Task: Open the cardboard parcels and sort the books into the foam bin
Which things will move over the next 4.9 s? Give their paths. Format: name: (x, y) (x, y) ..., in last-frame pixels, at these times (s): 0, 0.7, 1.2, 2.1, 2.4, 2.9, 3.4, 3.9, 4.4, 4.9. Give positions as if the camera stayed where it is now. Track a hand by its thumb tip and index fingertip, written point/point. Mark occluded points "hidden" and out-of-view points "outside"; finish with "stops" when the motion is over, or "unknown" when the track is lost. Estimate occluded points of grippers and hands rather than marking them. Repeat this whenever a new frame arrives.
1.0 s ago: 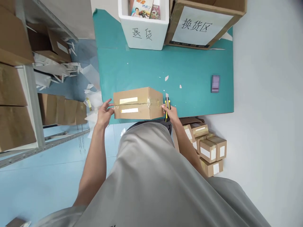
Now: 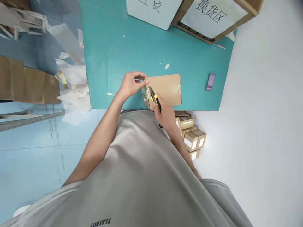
small taped cardboard parcel: (163, 91) (163, 91) (161, 92) (149, 93) stops
yellow and black utility knife: (171, 97) (149, 109) (186, 97) (173, 100) (172, 97) (172, 97) (183, 103) (177, 103) (175, 105) (174, 104)
left hand: (149, 82)/(147, 79) (148, 80)/(147, 77) (151, 85)/(146, 74) (145, 83)/(141, 75) (145, 83)/(142, 75) (145, 84)/(141, 75) (141, 78)/(138, 74) (146, 82)/(138, 84) stops

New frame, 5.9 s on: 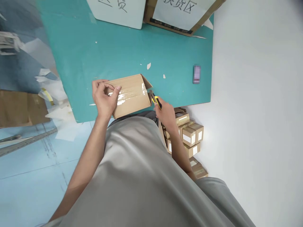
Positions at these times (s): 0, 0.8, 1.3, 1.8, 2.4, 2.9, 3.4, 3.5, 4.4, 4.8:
small taped cardboard parcel: (129, 96) (127, 96) (144, 90) (127, 92) (126, 88) (126, 95) (127, 99) (130, 99) (130, 96) (124, 104)
yellow and black utility knife: (157, 101) (166, 94) stops
white foam wrapping sheet: hidden hidden hidden (127, 96) (128, 93) (125, 89) (125, 94) (129, 94) (129, 90) (116, 79)
left hand: (121, 86)/(113, 90) (100, 84)/(102, 86) (118, 90)/(123, 92) (103, 100)/(100, 89) (115, 109)/(116, 92) (127, 111)/(129, 99) (111, 100)/(109, 88) (118, 99)/(118, 87) (119, 90)/(126, 89) (96, 79)/(109, 68)
right hand: (158, 102)/(160, 95) (142, 86)/(151, 76) (170, 82)/(167, 86) unknown

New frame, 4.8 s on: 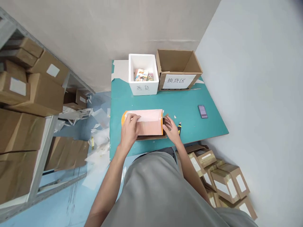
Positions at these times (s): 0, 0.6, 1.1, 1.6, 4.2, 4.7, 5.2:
orange book: (143, 123) (156, 126) (148, 127) (146, 128) (169, 118) (162, 123) (153, 125)
white foam wrapping sheet: (144, 122) (144, 121) (136, 125) (140, 121) (79, 123) (103, 168) (103, 168)
left hand: (136, 124)/(142, 118) (137, 118)/(140, 116) (122, 124)/(125, 122) (125, 127)/(128, 123) (71, 141)/(71, 138) (125, 131)/(124, 129) (131, 130)/(132, 128)
right hand: (163, 125)/(166, 116) (162, 133)/(160, 126) (159, 128)/(153, 125) (157, 123)/(150, 117) (189, 123)/(190, 119) (182, 125)/(184, 120) (177, 122)/(178, 117)

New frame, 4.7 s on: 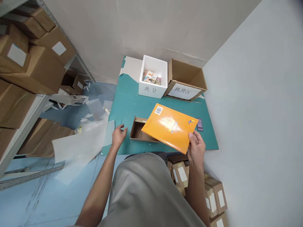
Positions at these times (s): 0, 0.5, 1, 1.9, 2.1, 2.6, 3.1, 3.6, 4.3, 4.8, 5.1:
orange book: (170, 127) (163, 128) (164, 111) (180, 122) (185, 122) (188, 120) (192, 116) (185, 120) (178, 114) (184, 119) (179, 118)
left hand: (127, 128)/(125, 125) (141, 129)/(142, 127) (149, 130)/(145, 126) (176, 142)/(181, 138) (189, 147)/(192, 139) (179, 132)/(174, 129) (193, 138)/(191, 131) (170, 127)/(165, 129) (179, 128)/(174, 124) (173, 127)/(168, 122) (175, 128)/(170, 124)
right hand: (191, 133)/(191, 129) (188, 129)/(187, 125) (176, 126)/(176, 123) unknown

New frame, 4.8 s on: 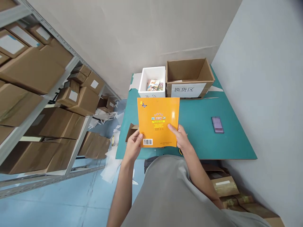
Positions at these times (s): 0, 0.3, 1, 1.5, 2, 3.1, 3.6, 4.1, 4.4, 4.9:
orange book: (159, 122) (154, 123) (154, 125) (149, 123) (156, 117) (156, 124) (155, 120) (153, 129) (158, 128) (159, 127)
left hand: (144, 132)/(146, 127) (146, 133)/(146, 129) (143, 135)/(145, 133) (144, 135)/(144, 131) (163, 145)/(160, 135) (141, 130)/(138, 123) (138, 130)/(137, 126) (138, 133)/(134, 131) (141, 132)/(143, 130) (146, 125)/(149, 120)
right hand: (169, 125)/(164, 122) (166, 123)/(166, 117) (166, 126)/(163, 122) (166, 124)/(168, 126) (151, 131)/(153, 123) (167, 124)/(164, 118) (168, 125)/(165, 122) (168, 128)/(167, 118) (173, 123)/(169, 125) (171, 125)/(166, 125)

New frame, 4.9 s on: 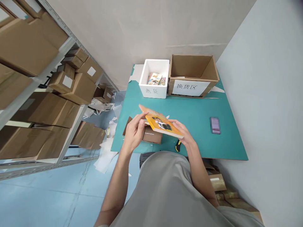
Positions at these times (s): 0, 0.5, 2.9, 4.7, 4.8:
small taped cardboard parcel: (149, 134) (149, 134) (151, 127) (154, 128) (150, 127)
orange book: (161, 123) (187, 110) hidden hidden hidden
left hand: (148, 120)/(151, 115) (186, 124)/(191, 113) (141, 138)/(142, 141) (139, 139)/(136, 141) (133, 138)/(131, 139)

